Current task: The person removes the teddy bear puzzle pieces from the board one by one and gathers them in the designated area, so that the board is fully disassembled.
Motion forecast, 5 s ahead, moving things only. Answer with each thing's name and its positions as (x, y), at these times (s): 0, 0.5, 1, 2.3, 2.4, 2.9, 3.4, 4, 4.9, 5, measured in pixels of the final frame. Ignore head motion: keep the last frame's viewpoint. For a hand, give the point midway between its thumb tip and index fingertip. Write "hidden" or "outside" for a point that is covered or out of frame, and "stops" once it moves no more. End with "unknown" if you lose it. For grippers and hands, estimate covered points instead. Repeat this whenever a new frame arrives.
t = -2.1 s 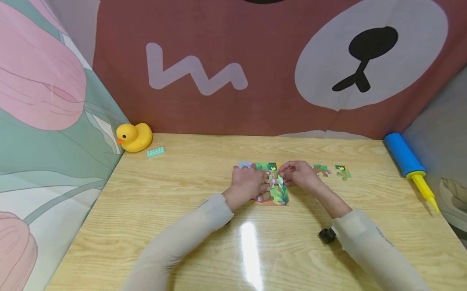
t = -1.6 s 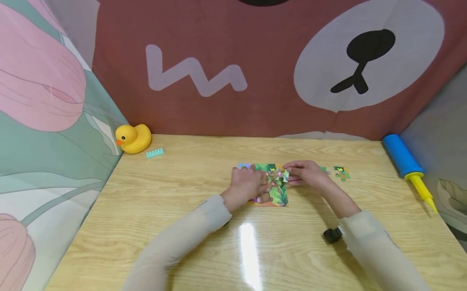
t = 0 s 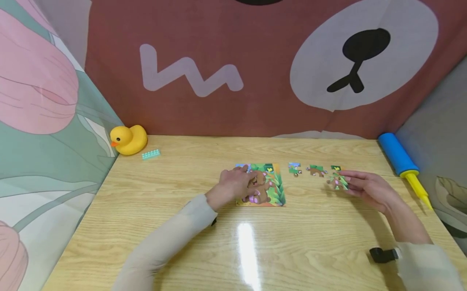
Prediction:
puzzle piece with bear paw and green leaves: (339, 183) (348, 191) (348, 191) hidden hidden (347, 192) stops
right hand: (346, 176) (354, 183) (356, 183) (306, 169) (300, 169) (279, 171) (268, 177) stops

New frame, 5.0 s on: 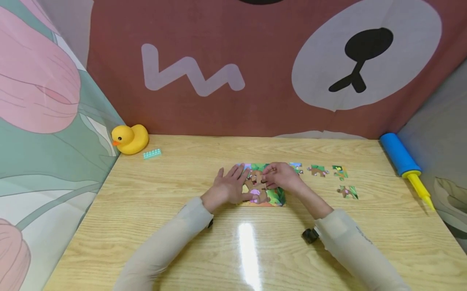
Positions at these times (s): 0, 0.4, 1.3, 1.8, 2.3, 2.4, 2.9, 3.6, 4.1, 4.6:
brown bear torso puzzle piece: (258, 181) (262, 182) (277, 179) (292, 177) (308, 179) (312, 180) (324, 183) (325, 188) stops
right hand: (266, 176) (268, 174) (284, 171) (299, 169) (317, 170) (320, 171) (331, 175) (333, 181) stops

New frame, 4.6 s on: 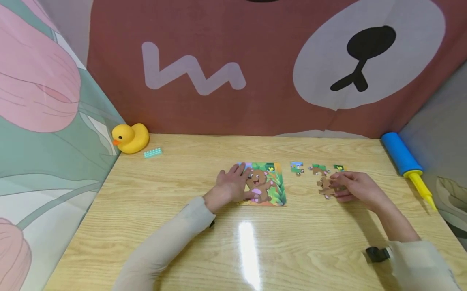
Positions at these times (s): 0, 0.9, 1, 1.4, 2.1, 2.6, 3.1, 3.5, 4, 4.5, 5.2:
right hand: (336, 177) (327, 172) (322, 171) (308, 170) (275, 173) (258, 175) (253, 173) (252, 172) (252, 171) (252, 174) (255, 174)

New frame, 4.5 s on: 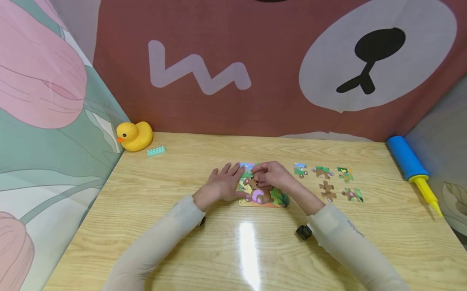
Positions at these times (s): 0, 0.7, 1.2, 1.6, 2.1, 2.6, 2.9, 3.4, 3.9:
puzzle piece with bear arm on pale yellow background: (248, 182) (250, 181) (261, 178) (273, 177) (280, 180) (278, 176) (288, 175) (304, 176) (309, 182)
right hand: (255, 175) (258, 175) (267, 175) (280, 172) (280, 176) (284, 171) (293, 167) (309, 170) (314, 175)

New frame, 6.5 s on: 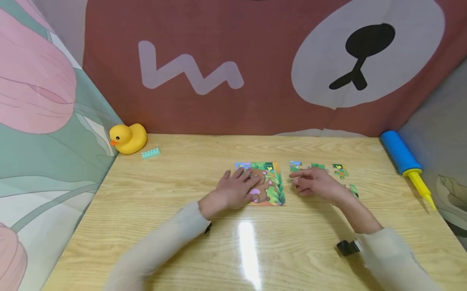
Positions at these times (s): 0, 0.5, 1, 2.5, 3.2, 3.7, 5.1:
green leafy corner puzzle piece: (275, 195) (275, 195) (275, 195) (274, 193) (291, 190) (309, 190) (353, 211)
right hand: (295, 179) (278, 184) (276, 186) (278, 185) (295, 181) (314, 182) (357, 201)

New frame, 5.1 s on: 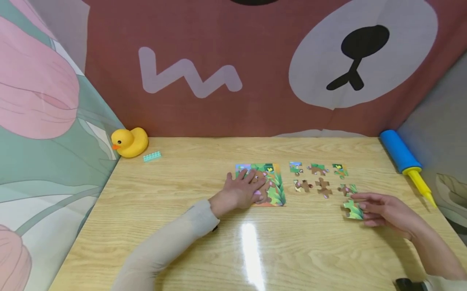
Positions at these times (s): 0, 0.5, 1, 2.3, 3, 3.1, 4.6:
right hand: (357, 200) (362, 205) (359, 204) (334, 179) (287, 178) (283, 179) (265, 183)

